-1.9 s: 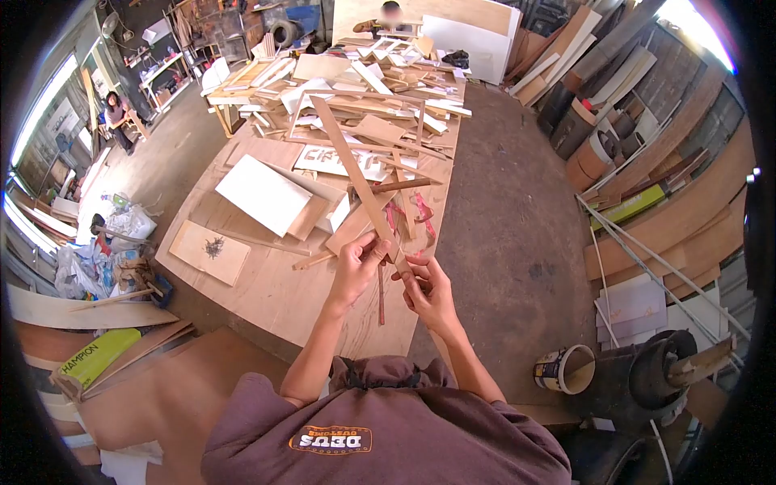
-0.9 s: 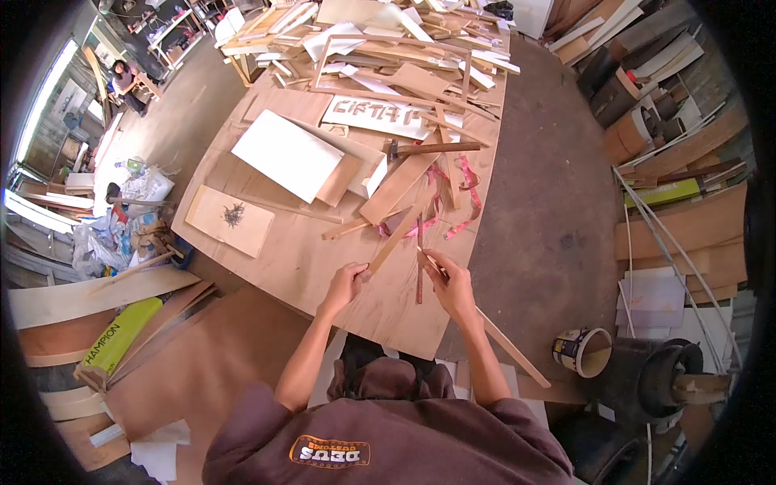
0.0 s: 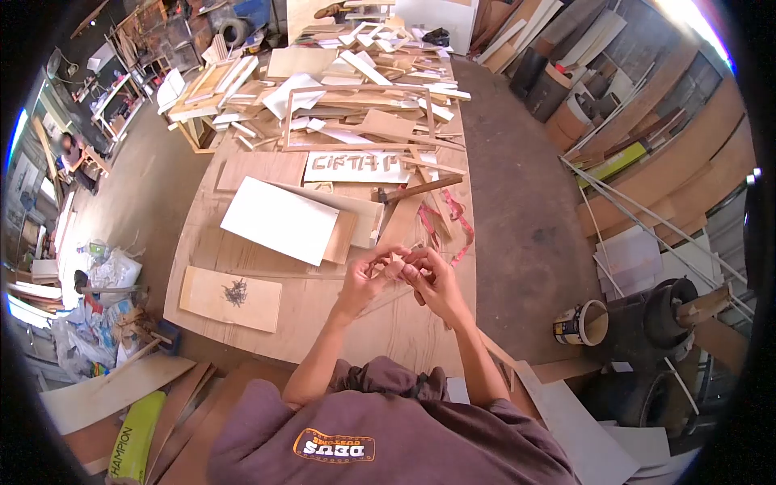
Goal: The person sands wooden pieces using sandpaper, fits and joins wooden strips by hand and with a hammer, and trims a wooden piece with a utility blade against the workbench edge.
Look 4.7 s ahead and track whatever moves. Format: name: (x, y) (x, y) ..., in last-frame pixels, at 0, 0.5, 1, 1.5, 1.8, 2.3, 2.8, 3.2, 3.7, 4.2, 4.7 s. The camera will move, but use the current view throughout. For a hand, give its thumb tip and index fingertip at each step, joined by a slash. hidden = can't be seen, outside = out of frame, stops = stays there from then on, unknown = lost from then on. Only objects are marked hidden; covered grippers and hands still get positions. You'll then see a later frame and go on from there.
long wooden strip: (487, 343) (468, 301) (440, 321) (401, 298) (433, 293) (509, 280) (534, 279) (531, 284) (554, 295) (531, 311) (454, 290)
left hand: (400, 266)/(406, 252) (367, 247)/(377, 249) (416, 282)/(413, 248) (459, 269)/(472, 244) (493, 278)/(505, 259) (515, 288)/(518, 270) (503, 289)/(508, 272) (490, 302)/(484, 284) (487, 304)/(483, 293) (465, 287)/(453, 271) (432, 236)/(405, 203)
right hand: (405, 268)/(405, 262) (390, 281)/(397, 257) (408, 250)/(426, 230) (505, 245)/(517, 228) (517, 276)/(524, 257) (527, 289)/(528, 272) (533, 288)/(530, 272) (535, 288)/(533, 272) (521, 299)/(520, 283) (487, 306)/(487, 282) (452, 296)/(454, 257)

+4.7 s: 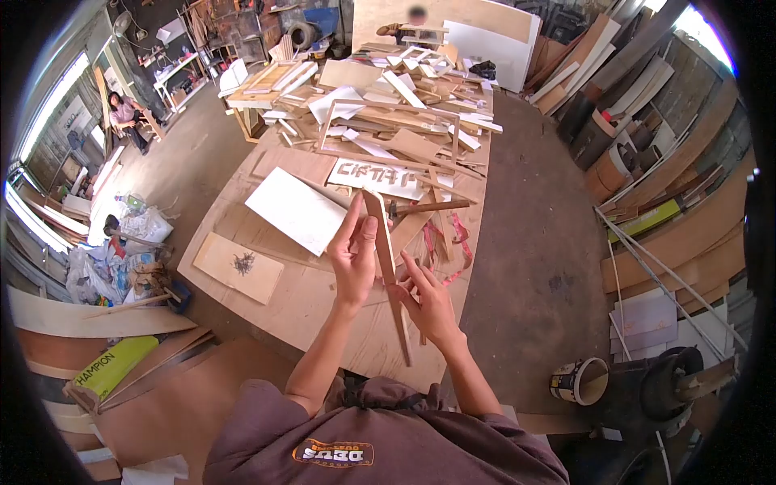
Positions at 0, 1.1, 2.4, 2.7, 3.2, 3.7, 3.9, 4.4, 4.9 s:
long wooden strip: (390, 279) (283, 350) (401, 441) (417, 392) (449, 375) (458, 367) (456, 365) (416, 370) (395, 384)
thin reddish saw blade: (421, 315) (421, 315) (421, 315) (421, 315) (421, 315) (418, 264) (417, 249) (401, 244) (461, 271)
left hand: (370, 221)/(356, 192) (378, 285)/(385, 276) (411, 312)/(402, 298) (408, 305)/(398, 293) (408, 309)/(395, 305) (405, 293)/(392, 288) (406, 281)/(392, 276) (413, 276)/(403, 262) (448, 304)/(447, 288)
right hand: (396, 290)/(402, 252) (414, 304)/(419, 292) (437, 293)/(434, 287) (424, 280)/(418, 278) (421, 286)/(415, 284) (427, 238)/(423, 241) (435, 221)/(434, 223) (431, 249)/(431, 247) (478, 293)/(477, 292)

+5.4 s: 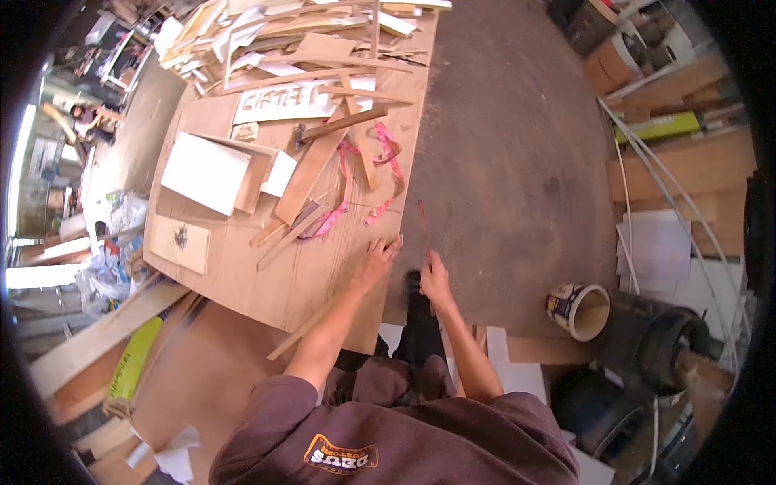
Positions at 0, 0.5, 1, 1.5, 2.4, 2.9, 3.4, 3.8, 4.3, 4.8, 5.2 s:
long wooden strip: (318, 318) (308, 322) (297, 327) (285, 332) (285, 335) (301, 314) (311, 307) stops
thin reddish saw blade: (426, 228) (417, 239) (405, 238) (401, 243) (399, 255) stops
right hand: (425, 265)/(427, 253) (407, 267)/(413, 253) (402, 247)/(401, 238) (403, 242)/(404, 238) (399, 256)/(401, 252) (402, 261)/(403, 256) (403, 260)/(405, 251) (401, 260)/(403, 251) (404, 262)/(405, 255) (402, 260)/(403, 251) (402, 257)/(405, 247)

